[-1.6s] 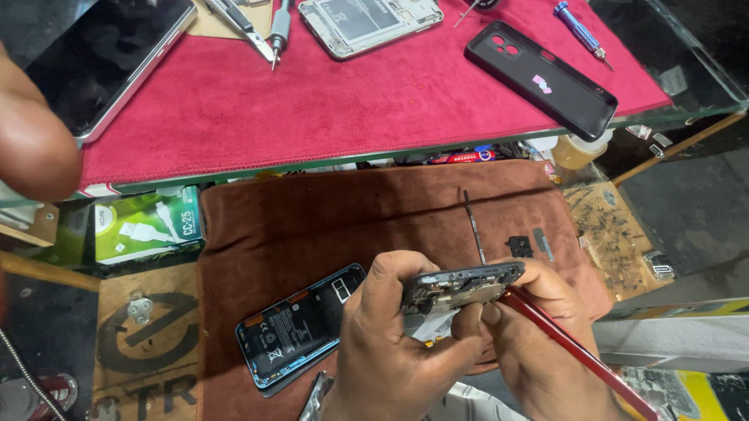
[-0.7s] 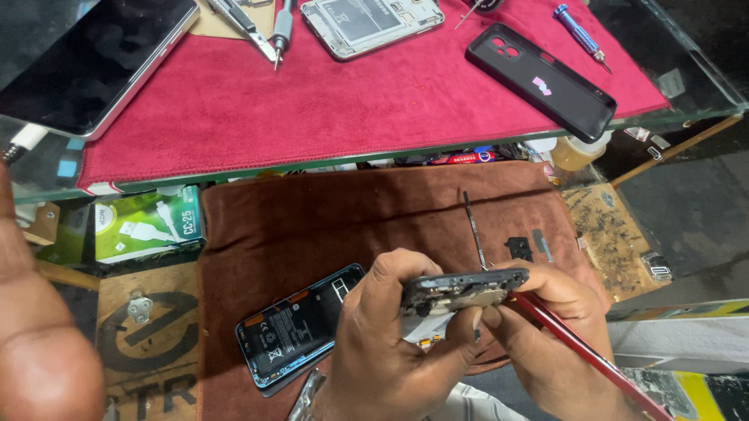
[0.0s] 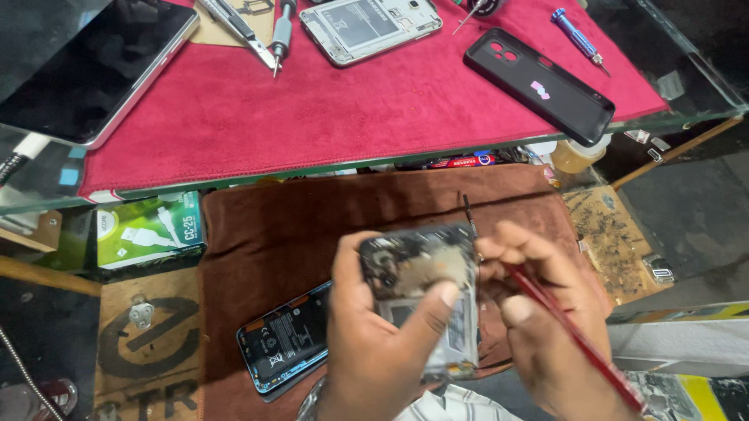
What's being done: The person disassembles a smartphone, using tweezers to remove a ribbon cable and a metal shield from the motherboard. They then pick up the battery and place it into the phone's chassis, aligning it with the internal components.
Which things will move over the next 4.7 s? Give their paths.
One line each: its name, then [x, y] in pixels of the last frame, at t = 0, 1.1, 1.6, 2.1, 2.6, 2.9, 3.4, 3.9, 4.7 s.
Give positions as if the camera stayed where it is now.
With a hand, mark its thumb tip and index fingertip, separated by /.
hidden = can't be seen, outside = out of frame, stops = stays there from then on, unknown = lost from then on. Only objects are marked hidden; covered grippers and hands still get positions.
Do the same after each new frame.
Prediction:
opened smartphone chassis with exposed motherboard: [426, 304] [387, 280] [391, 280] [388, 276] [399, 292] [407, 297] [416, 300] [422, 303] [394, 283]
red tweezers: [568, 329] [563, 344] [572, 349] [576, 348] [593, 322] [606, 334] [585, 324] [594, 296] [587, 326]
left hand: [452, 288]/[411, 252] [378, 242]/[360, 218] [366, 235]/[356, 217] [366, 233]/[352, 212] [415, 268]/[386, 238] [428, 277]/[397, 244] [442, 286]/[402, 244] [448, 290]/[416, 249] [410, 257]/[385, 230]
right hand: [510, 301]/[510, 246] [479, 327]/[465, 299] [488, 337]/[469, 307] [489, 332]/[473, 301] [563, 305]/[566, 277] [543, 315]/[577, 296] [525, 314]/[539, 309] [530, 311]/[536, 296] [531, 353]/[548, 344]

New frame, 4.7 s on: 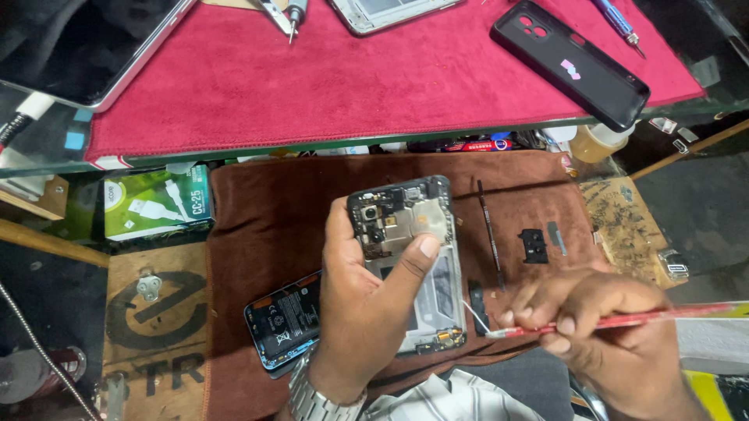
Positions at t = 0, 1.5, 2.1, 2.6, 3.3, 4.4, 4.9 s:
opened smartphone chassis with exposed motherboard: [412, 267] [390, 256] [391, 256] [396, 260] [399, 263] [392, 258] [398, 263]
red tweezers: [614, 320] [561, 313] [561, 311] [551, 305] [544, 324] [570, 320] [543, 303]
thin white antenna cable: [477, 318] [428, 287] [429, 285] [429, 284] [430, 287] [518, 328] [436, 285]
left hand: [430, 240]/[404, 212] [390, 222]/[369, 197] [391, 220]/[370, 197] [396, 223]/[376, 200] [401, 225]/[381, 198] [397, 220]/[375, 195] [401, 223]/[380, 199]
right hand: [552, 346]/[571, 337] [516, 320]/[528, 305] [518, 316]/[531, 301] [517, 313]/[523, 297] [499, 335]/[507, 321] [523, 336]/[542, 329] [520, 313]/[523, 298]

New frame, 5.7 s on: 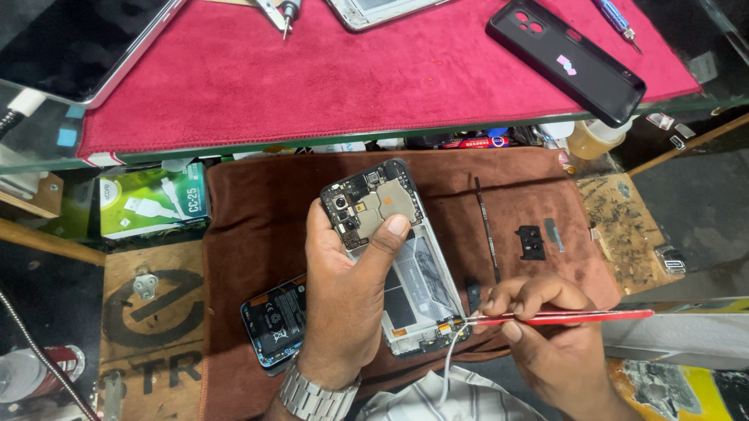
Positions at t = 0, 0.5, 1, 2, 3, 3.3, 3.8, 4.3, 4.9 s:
red tweezers: [558, 318] [557, 317] [558, 314] [556, 340] [519, 354] [512, 360] [530, 353] [527, 329] [539, 319]
thin white antenna cable: [448, 357] [450, 349] [451, 345] [464, 287] [509, 360] [467, 362] [464, 356] [466, 351] [503, 373]
left hand: [398, 218]/[379, 198] [399, 218]/[378, 197] [398, 216]/[377, 196] [403, 218]/[380, 198] [405, 218]/[378, 198] [405, 218]/[379, 200] [410, 220]/[381, 200] [417, 223]/[387, 203] [419, 225]/[391, 204]
right hand: [505, 331]/[524, 317] [506, 329]/[525, 317] [504, 324]/[524, 313] [489, 319]/[481, 303] [478, 339]/[490, 332] [473, 355]/[476, 336] [483, 319]/[494, 297] [474, 316]/[463, 298] [474, 314]/[465, 309]

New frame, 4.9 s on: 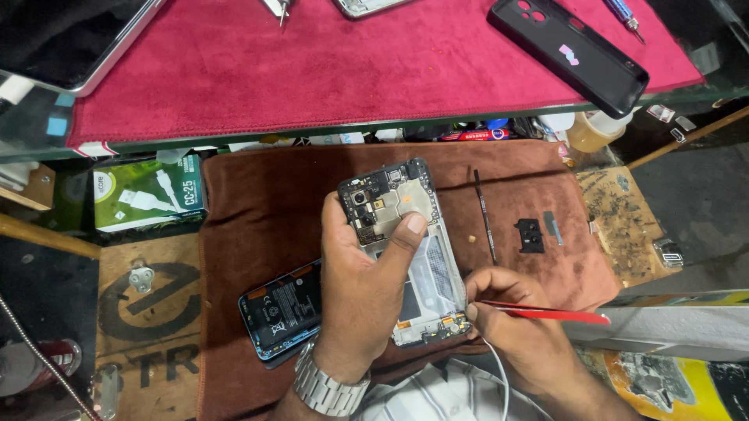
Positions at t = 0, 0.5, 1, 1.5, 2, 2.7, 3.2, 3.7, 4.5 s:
opened smartphone chassis with exposed motherboard: [405, 253] [406, 246] [413, 241] [425, 251] [441, 257] [429, 244] [441, 225] [450, 222] [452, 218]
red tweezers: [536, 312] [531, 315] [535, 314] [536, 315] [539, 304] [551, 306] [573, 308] [582, 332] [582, 346]
thin white antenna cable: [500, 366] [472, 359] [471, 356] [484, 363] [497, 371] [500, 339] [526, 237] [511, 273] [526, 283]
left hand: [418, 218]/[389, 197] [461, 254]/[333, 191] [457, 284]/[358, 157] [457, 304]/[396, 163] [457, 311]/[433, 176] [450, 274]/[381, 158] [467, 281]/[370, 160] [487, 303]/[423, 176] [486, 305]/[423, 182]
right hand: [471, 307]/[462, 302] [465, 309]/[462, 300] [468, 304]/[463, 295] [468, 311]/[464, 302] [480, 304]/[475, 300] [499, 294]/[472, 269] [509, 293]/[488, 259] [514, 303]/[498, 266] [512, 312]/[494, 267]

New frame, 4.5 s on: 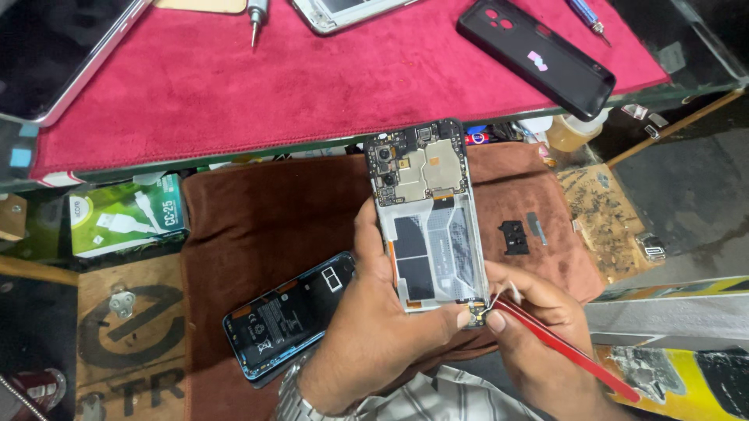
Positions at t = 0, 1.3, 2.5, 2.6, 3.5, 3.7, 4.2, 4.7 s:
opened smartphone chassis with exposed motherboard: [426, 226] [424, 236] [450, 256] [453, 257] [451, 290] [442, 292] [428, 291] [425, 287]
red tweezers: [562, 347] [552, 334] [554, 316] [555, 315] [569, 315] [571, 318] [602, 340] [575, 333]
thin white antenna cable: [506, 287] [470, 267] hidden hidden hidden hidden hidden hidden
left hand: [463, 313]/[397, 191] [464, 282]/[408, 208] [471, 309]/[427, 227] [468, 309]/[427, 227] [481, 291]/[454, 260] [470, 287]/[447, 255] [457, 278]/[438, 245] [454, 273]/[433, 241]
right hand: [493, 316]/[474, 271] [479, 310]/[470, 291] [484, 306]/[487, 295] [485, 303]/[487, 299] [491, 306]/[501, 313] [497, 294]/[482, 301] [533, 307]/[564, 313] [512, 313]/[547, 304]

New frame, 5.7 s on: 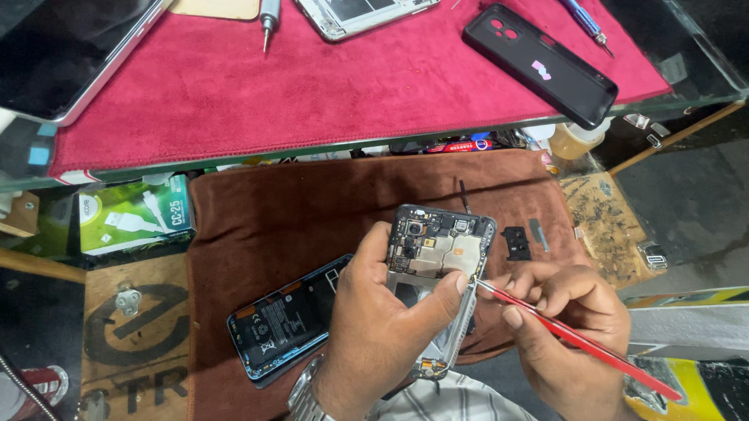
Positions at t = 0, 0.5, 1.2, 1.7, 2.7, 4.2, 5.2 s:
red tweezers: [580, 340] [582, 342] [588, 353] [589, 359] [589, 352] [574, 348] [540, 354]
right hand: [511, 316]/[543, 309] [512, 316]/[545, 309] [514, 321]/[548, 320] [514, 324]/[551, 321] [515, 320]/[549, 318] [505, 315]/[546, 322] [499, 328]/[534, 333]

